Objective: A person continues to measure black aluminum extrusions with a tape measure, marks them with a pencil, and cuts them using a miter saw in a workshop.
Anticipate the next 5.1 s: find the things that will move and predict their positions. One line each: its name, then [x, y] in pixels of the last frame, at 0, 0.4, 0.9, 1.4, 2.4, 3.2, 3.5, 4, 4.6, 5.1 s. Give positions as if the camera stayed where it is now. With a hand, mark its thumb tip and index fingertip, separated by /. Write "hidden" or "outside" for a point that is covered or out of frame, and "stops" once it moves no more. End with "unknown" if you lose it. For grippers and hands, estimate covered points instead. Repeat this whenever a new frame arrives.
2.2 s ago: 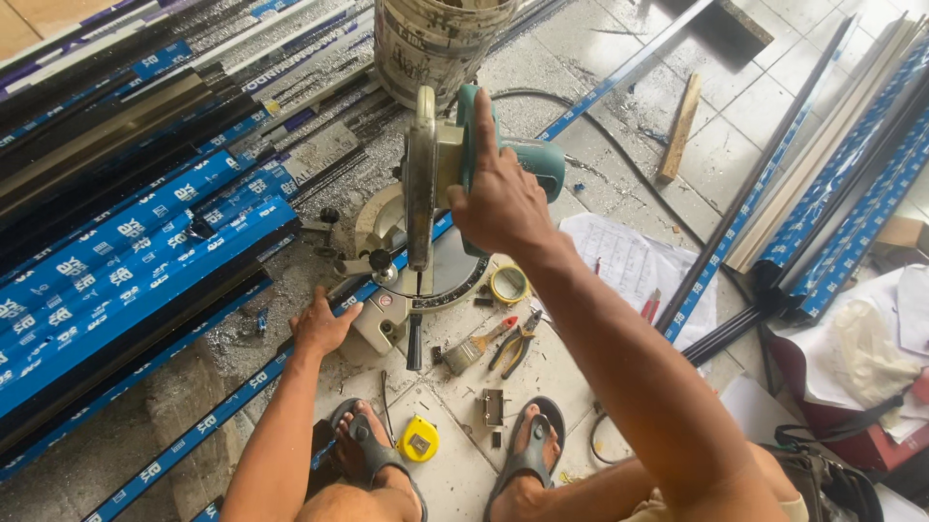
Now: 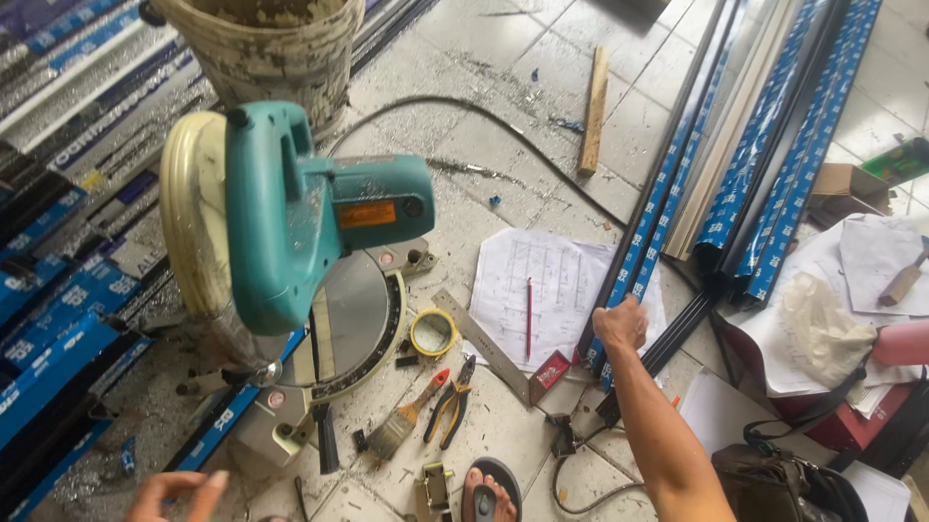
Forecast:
shorter black extrusion with blue film: [668, 167] [539, 309] stops
long black extrusion with blue film: [232, 409] outside outside outside outside outside outside outside stops
left hand: [228, 481]/[204, 495] [164, 501]/[147, 503] [189, 450]/[193, 484] [247, 482]/[232, 491] [197, 518]/outside [211, 488]/[182, 488] [217, 470]/[186, 446] [242, 443]/[213, 429] [256, 435]/[212, 427] [248, 434]/[213, 430]
right hand: [605, 318]/[631, 303] [437, 394]/[419, 369] [250, 390]/[261, 363] [243, 437]/[248, 447] outside/[217, 490] [215, 458]/[201, 459] [255, 439]/[269, 410] [261, 429]/[274, 402] [268, 426]/[277, 401] [269, 419]/[285, 391]

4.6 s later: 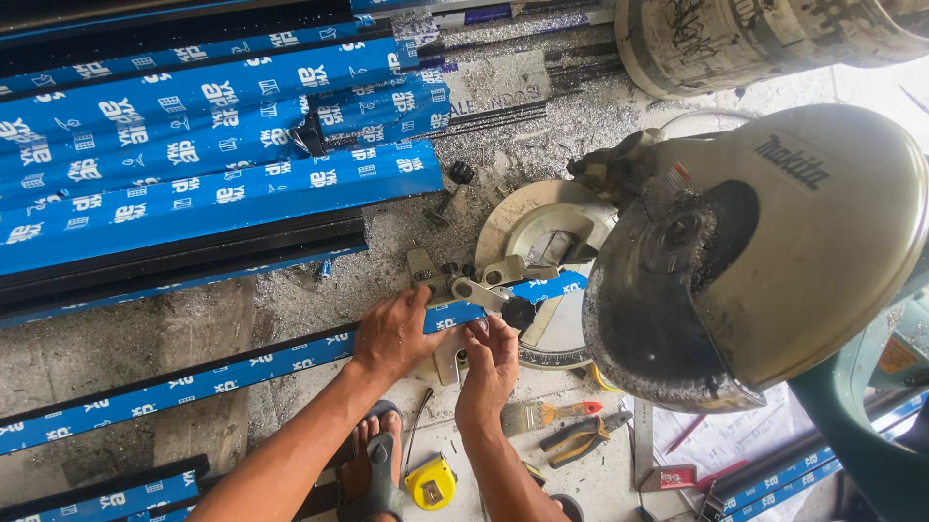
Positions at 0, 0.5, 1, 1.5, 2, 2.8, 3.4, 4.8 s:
teal and beige miter saw: [755, 268] [755, 268] [755, 268] [755, 268] [755, 268] [755, 268] [748, 281] [667, 323]
long black extrusion with blue film: [276, 360] [271, 362] [258, 367] [330, 346] [361, 333] [275, 369] [235, 382] [324, 355]
right hand: [475, 348]/[490, 329] [480, 342]/[499, 324] [511, 365]/[516, 361] [499, 320]/[529, 319] [519, 320]/[522, 302] [498, 333]/[531, 324] outside [647, 474]/[757, 465]

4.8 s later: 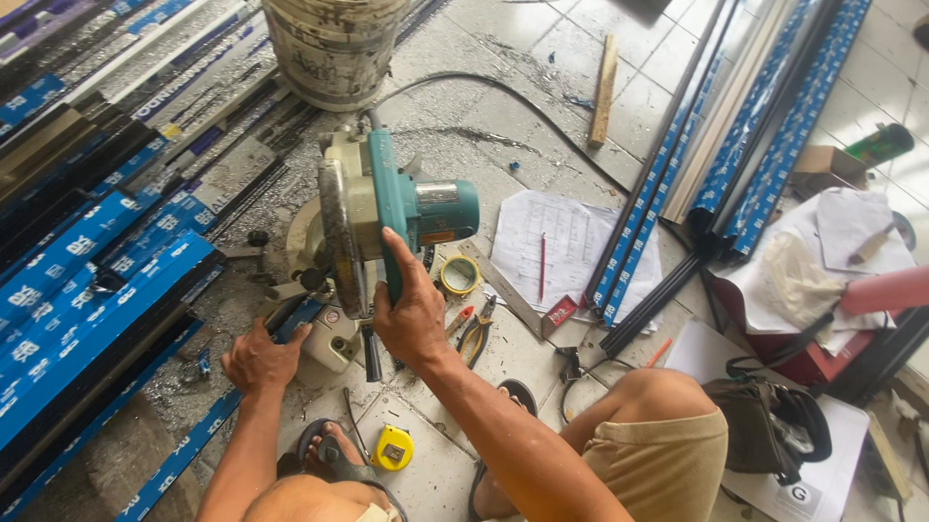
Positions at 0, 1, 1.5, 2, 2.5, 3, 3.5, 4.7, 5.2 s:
teal and beige miter saw: [370, 218] [369, 223] [366, 225] [362, 227] [363, 230] [347, 209] [311, 181] stops
long black extrusion with blue film: [215, 418] [212, 422] [169, 471] [161, 477] [158, 478] [146, 490] [146, 488] [174, 471] [131, 513]
right hand: [381, 293]/[387, 236] [385, 297]/[390, 245] [387, 310]/[391, 267] [385, 311]/[388, 270] [386, 317]/[391, 281] [365, 268]/[378, 199] [434, 188]/[439, 175] [496, 81]/[513, 104] [297, 299]/[319, 275]

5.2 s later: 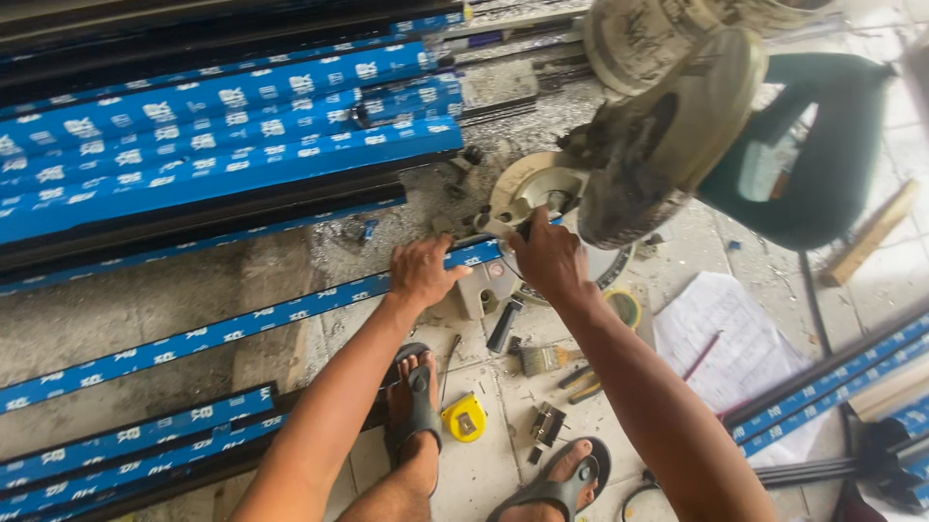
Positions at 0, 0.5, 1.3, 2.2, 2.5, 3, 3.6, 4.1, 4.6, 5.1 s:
long black extrusion with blue film: [269, 318] [192, 342] [264, 342] [188, 378] [172, 382] [381, 304] [583, 249] [569, 255] [597, 249] [512, 279]
left hand: [465, 277]/[451, 252] [467, 278]/[454, 253] [483, 322]/[454, 311] [449, 333]/[438, 306] [463, 330]/[454, 304] [368, 326]/[357, 307] unknown
right hand: [506, 244]/[532, 235] [526, 266]/[523, 270] [572, 372]/[563, 375] [475, 328]/[481, 303] [494, 332]/[494, 292] [661, 261]/[660, 224] [641, 229]/[644, 211] [564, 272]/[562, 234] [668, 249]/[675, 245] [603, 371]/[606, 358]

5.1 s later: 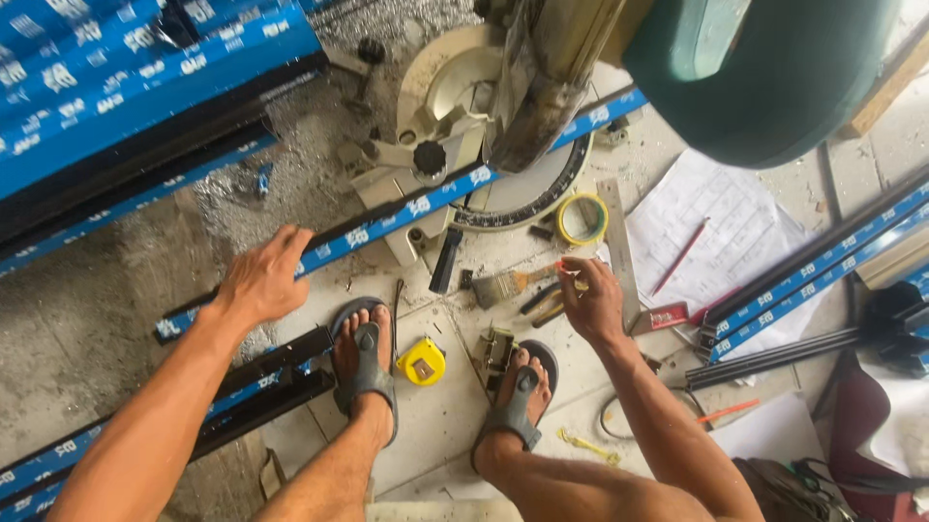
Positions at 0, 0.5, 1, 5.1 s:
long black extrusion with blue film: [436, 199] [442, 187] [448, 180] [476, 175]
yellow tape measure: [421, 362] [421, 362] [421, 362] [391, 273]
red pencil: [681, 255] [681, 255] [689, 245] [794, 86]
left hand: [297, 285]/[313, 246] [283, 289]/[248, 273] [322, 272]/[281, 247] unknown
right hand: [561, 282]/[563, 268] [499, 333]/[497, 320] [672, 267]/[703, 249] [754, 100]/[753, 94]

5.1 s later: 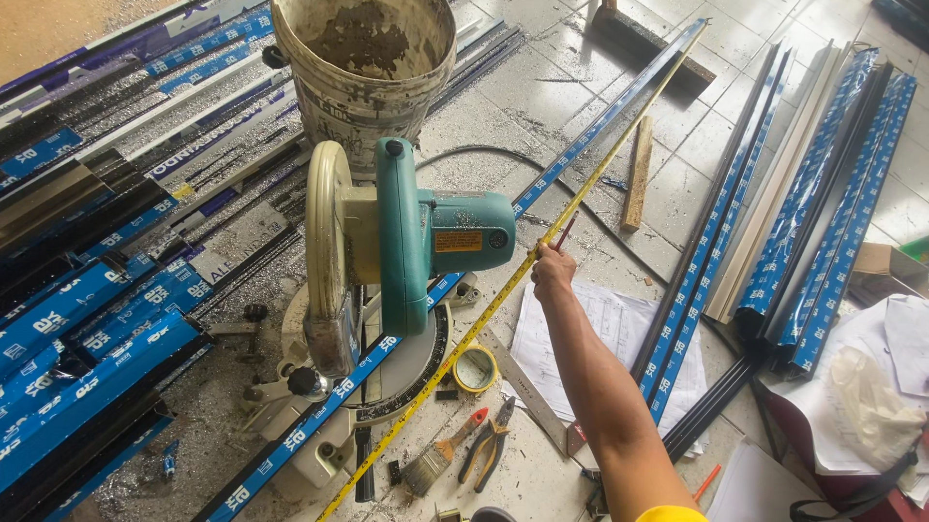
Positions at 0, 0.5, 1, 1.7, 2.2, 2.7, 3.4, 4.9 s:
yellow tape measure: [331, 507] [321, 518] outside outside outside stops
red pencil: [563, 233] [558, 234] [524, 277] [499, 298] [366, 433] [343, 418] stops
right hand: [546, 250]/[544, 246] [541, 249]/[539, 245] [517, 275]/[515, 272] [485, 303]/[475, 305] [320, 471]/[320, 468] [310, 461]/[302, 463] stops

